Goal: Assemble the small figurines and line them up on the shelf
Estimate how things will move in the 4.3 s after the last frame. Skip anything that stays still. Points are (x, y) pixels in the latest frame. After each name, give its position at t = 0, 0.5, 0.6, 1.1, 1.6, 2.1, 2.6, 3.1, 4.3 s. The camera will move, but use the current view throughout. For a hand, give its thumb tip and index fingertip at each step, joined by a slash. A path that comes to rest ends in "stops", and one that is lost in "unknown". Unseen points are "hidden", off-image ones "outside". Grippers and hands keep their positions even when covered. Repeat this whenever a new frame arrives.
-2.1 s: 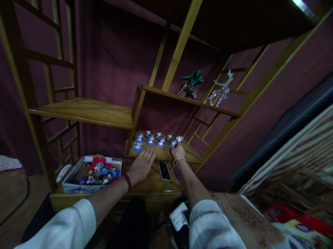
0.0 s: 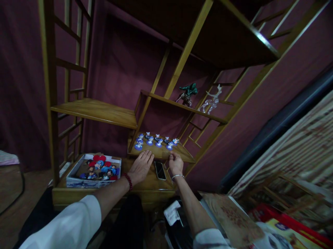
left hand: (147, 169)/(154, 156) (143, 175)/(150, 162) (139, 178)/(148, 164) (119, 186)/(127, 175) unknown
right hand: (172, 156)/(170, 152) (157, 165)/(153, 160) (151, 168)/(147, 164) (128, 177)/(123, 173) (116, 175)/(111, 172) (108, 176)/(105, 175) (105, 176)/(103, 175) (105, 174)/(102, 174) (108, 169)/(107, 168)

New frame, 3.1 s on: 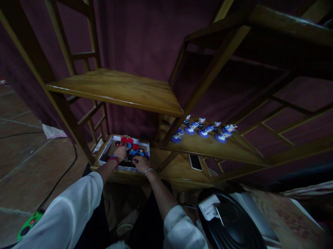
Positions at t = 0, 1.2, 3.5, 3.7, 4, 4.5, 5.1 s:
right hand: (134, 162)/(131, 160) (137, 156)/(135, 154) stops

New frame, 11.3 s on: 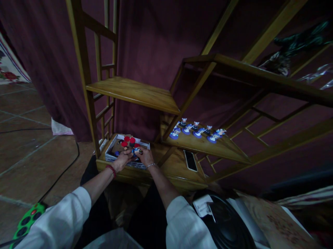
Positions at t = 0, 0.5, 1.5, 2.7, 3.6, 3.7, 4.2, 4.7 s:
round blue figurine base: (133, 151) (132, 152) (132, 151) (135, 151) (135, 152) (136, 152) (137, 153) (138, 156)
left hand: (135, 154)/(136, 151) (135, 154)/(136, 151) (135, 154)/(136, 151) (138, 154)/(138, 151) (139, 155)/(140, 151) (139, 155)/(140, 151) (140, 156)/(141, 152) (142, 157)/(140, 156)

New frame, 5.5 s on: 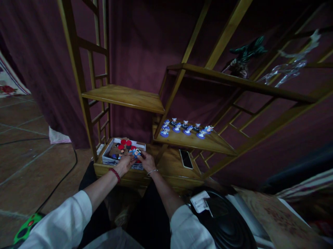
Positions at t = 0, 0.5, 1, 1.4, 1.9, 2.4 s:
right hand: (138, 156)/(137, 152) (138, 159)/(136, 157) (135, 161)/(134, 159) stops

